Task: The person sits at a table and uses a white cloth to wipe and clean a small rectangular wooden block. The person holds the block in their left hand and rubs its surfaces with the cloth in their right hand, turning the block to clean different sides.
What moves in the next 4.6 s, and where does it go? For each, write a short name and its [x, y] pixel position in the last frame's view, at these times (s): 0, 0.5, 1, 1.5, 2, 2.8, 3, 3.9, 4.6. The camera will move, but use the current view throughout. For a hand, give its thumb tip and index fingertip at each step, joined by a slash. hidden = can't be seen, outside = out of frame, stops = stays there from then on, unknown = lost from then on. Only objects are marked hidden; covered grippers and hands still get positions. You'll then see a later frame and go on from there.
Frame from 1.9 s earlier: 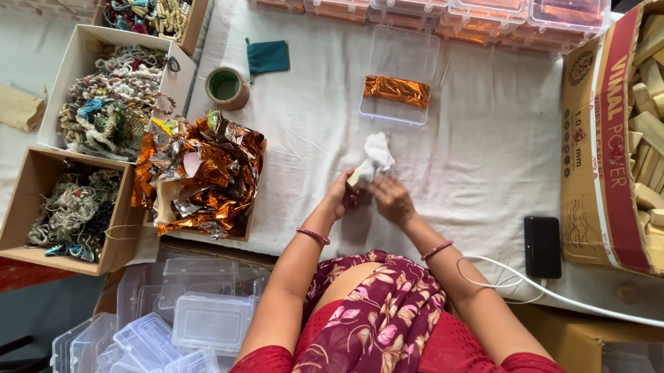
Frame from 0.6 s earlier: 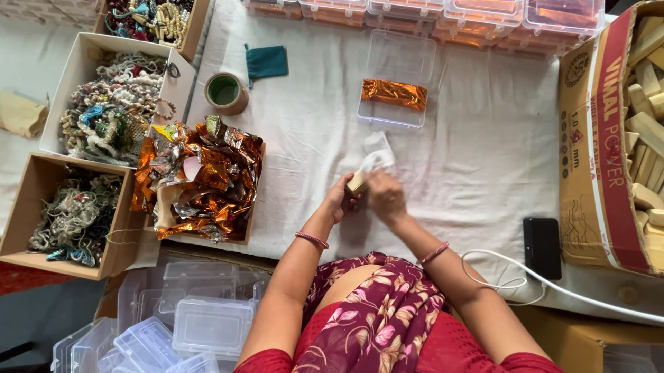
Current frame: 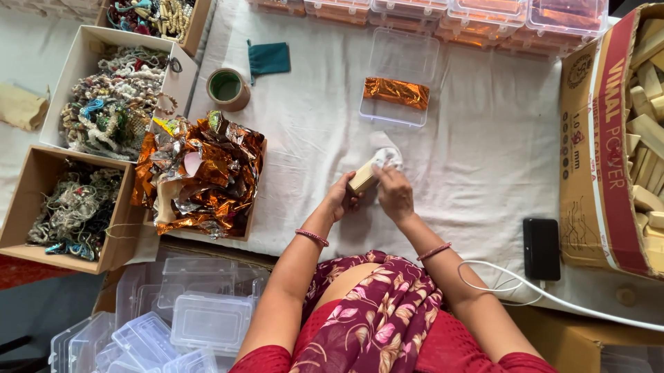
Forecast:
small wooden block: [364, 177] [362, 178] [361, 178] [374, 163] [359, 176] [364, 175] stops
white wiping cloth: [387, 154] [368, 165] [380, 156] [396, 145] [380, 157] [389, 150] [374, 158] [392, 150] [391, 152]
left hand: [353, 171]/[362, 184] [347, 170]/[362, 181] [351, 171]/[363, 185] [374, 186]/[361, 151] [358, 188]/[353, 168] [357, 191]/[349, 161] [354, 191]/[349, 162] [349, 190]/[351, 162] [357, 194]/[353, 163]
right hand: [380, 183]/[368, 170] [368, 191]/[356, 181] [375, 181]/[365, 169] [396, 172]/[389, 158] [377, 180]/[368, 172] [377, 174]/[373, 167] [372, 186]/[361, 175] [380, 176]/[377, 166] [380, 176]/[376, 165]

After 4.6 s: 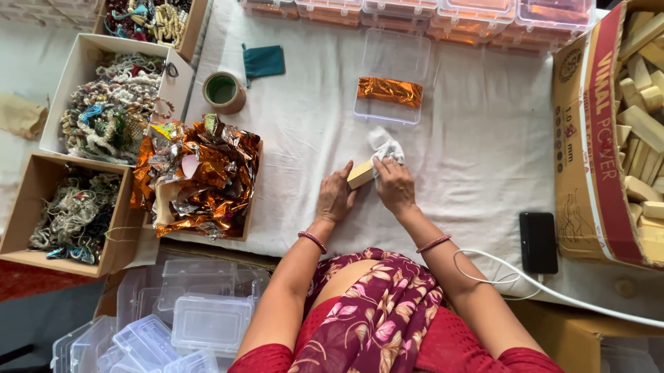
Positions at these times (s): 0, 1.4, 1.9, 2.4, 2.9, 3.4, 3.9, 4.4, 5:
white wiping cloth: [386, 148] [387, 146] [378, 159] [379, 153] [392, 149] [378, 164] [378, 160] [387, 153] [382, 152]
left hand: [354, 192]/[349, 161] [349, 170]/[356, 176] [346, 168]/[353, 174] [347, 168]/[351, 175] [350, 168]/[355, 174] [351, 169]/[356, 175] [347, 166]/[353, 174] [352, 169]/[356, 175] [361, 187]/[354, 156]
right hand: [377, 173]/[372, 162] [371, 169]/[366, 161] [360, 183]/[353, 171] [366, 175]/[358, 159] [372, 173]/[369, 159] [367, 183]/[359, 176] [363, 181]/[353, 168] [368, 176]/[366, 164] [374, 183]/[365, 171]

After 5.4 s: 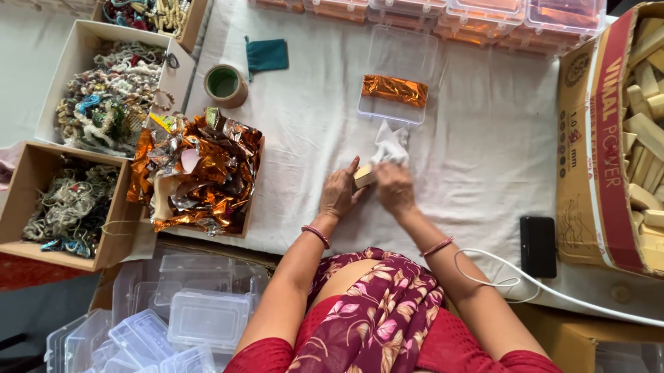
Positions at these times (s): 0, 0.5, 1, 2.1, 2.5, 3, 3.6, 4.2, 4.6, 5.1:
small wooden block: [365, 175] [368, 174] [359, 177] [380, 168] [383, 168] [362, 174] [361, 174] [360, 174] [359, 175] [375, 160]
white wiping cloth: [390, 147] [394, 148] [382, 155] [364, 169] [368, 168] [382, 157] [374, 165] [378, 158] [377, 158] [400, 146]
left hand: [364, 189]/[355, 157] [363, 190]/[354, 157] [355, 188]/[355, 158] [351, 182]/[350, 156] [350, 182]/[351, 157] [362, 188]/[346, 155] [351, 181]/[350, 155] [359, 187]/[349, 154] [360, 188]/[350, 155] [370, 164]/[369, 153]
right hand: [381, 177]/[373, 163] [383, 171]/[381, 163] [366, 182]/[364, 175] [364, 185]/[356, 173] [363, 180]/[358, 173] [372, 174]/[367, 161] [366, 187]/[360, 167] [375, 172]/[368, 159] [375, 173]/[367, 162] [398, 164]/[389, 146]

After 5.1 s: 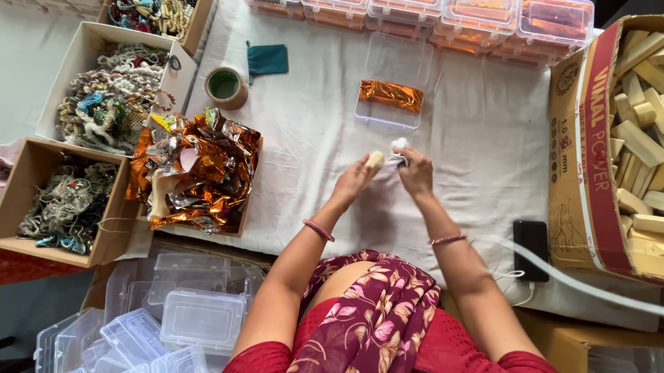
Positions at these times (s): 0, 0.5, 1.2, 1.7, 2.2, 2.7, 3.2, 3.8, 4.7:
small wooden block: [373, 163] [374, 167] [372, 167] [362, 177] [359, 180] [371, 168] [360, 178] [371, 167] [359, 178]
white wiping cloth: [398, 149] [360, 173] [360, 173] [382, 156] [380, 161] [366, 176] [377, 160] [364, 174] [372, 164]
left hand: [368, 167]/[368, 156] [352, 167]/[365, 170] stops
right hand: [396, 167]/[387, 150] [358, 188]/[356, 172] [359, 188]/[355, 174] [375, 171]/[370, 159] [370, 178]/[369, 165] [364, 187]/[360, 172] [372, 174]/[367, 162] [364, 189]/[360, 173] [365, 182]/[363, 163]

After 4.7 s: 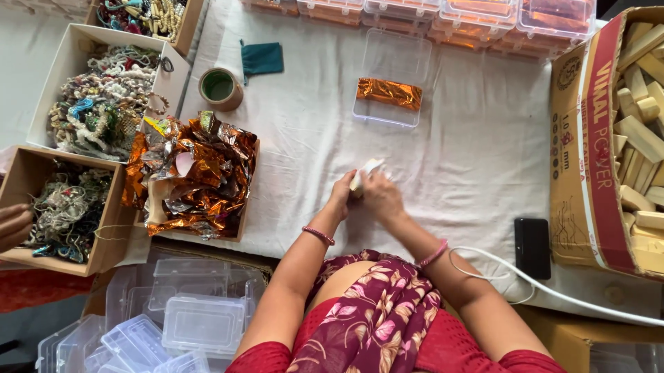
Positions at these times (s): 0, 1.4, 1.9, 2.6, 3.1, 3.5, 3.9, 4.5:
small wooden block: [359, 182] hidden hidden hidden [365, 170] hidden hidden hidden
white wiping cloth: [371, 170] [368, 157] [367, 156] [369, 160] [372, 153] [376, 158] [378, 158] [375, 151]
left hand: [354, 170]/[362, 178] [366, 177]/[353, 160] [365, 178]/[356, 160] [358, 178]/[355, 160] [366, 180]/[360, 162] [364, 181]/[361, 160] [364, 177]/[362, 161] [369, 180]/[368, 153]
right hand: [364, 188]/[362, 168] [366, 177]/[361, 161] [364, 171]/[363, 157] [360, 183]/[359, 164] [371, 163]/[371, 151] [374, 178]/[370, 161] [369, 175]/[368, 160] [368, 161]/[372, 150]

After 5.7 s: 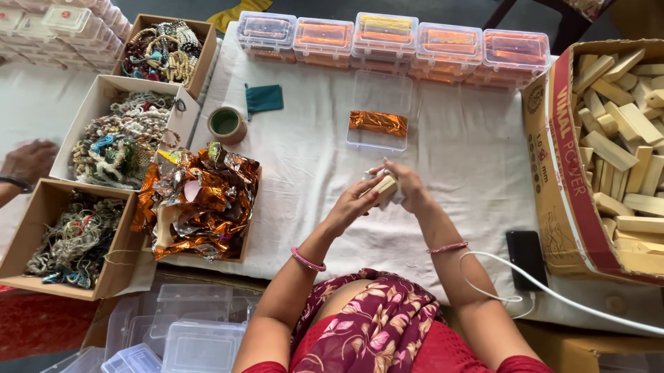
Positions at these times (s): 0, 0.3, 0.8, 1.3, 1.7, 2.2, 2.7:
small wooden block: [384, 188] [365, 186] [367, 174] [363, 178] [374, 212] stops
white wiping cloth: [390, 186] [375, 180] [377, 168] [371, 168] [390, 205] [379, 157] [395, 189]
left hand: [376, 192]/[382, 176] [365, 190]/[370, 179] [362, 182]/[368, 170] [354, 184]/[362, 172] [372, 203]/[383, 192] [366, 184]/[369, 169] [378, 203]/[387, 191]
right hand: [388, 161]/[373, 172] [373, 173]/[367, 167] [375, 173]/[370, 158] [365, 178]/[364, 163] [372, 168]/[369, 191] [386, 168]/[381, 157] [400, 158]/[387, 176]

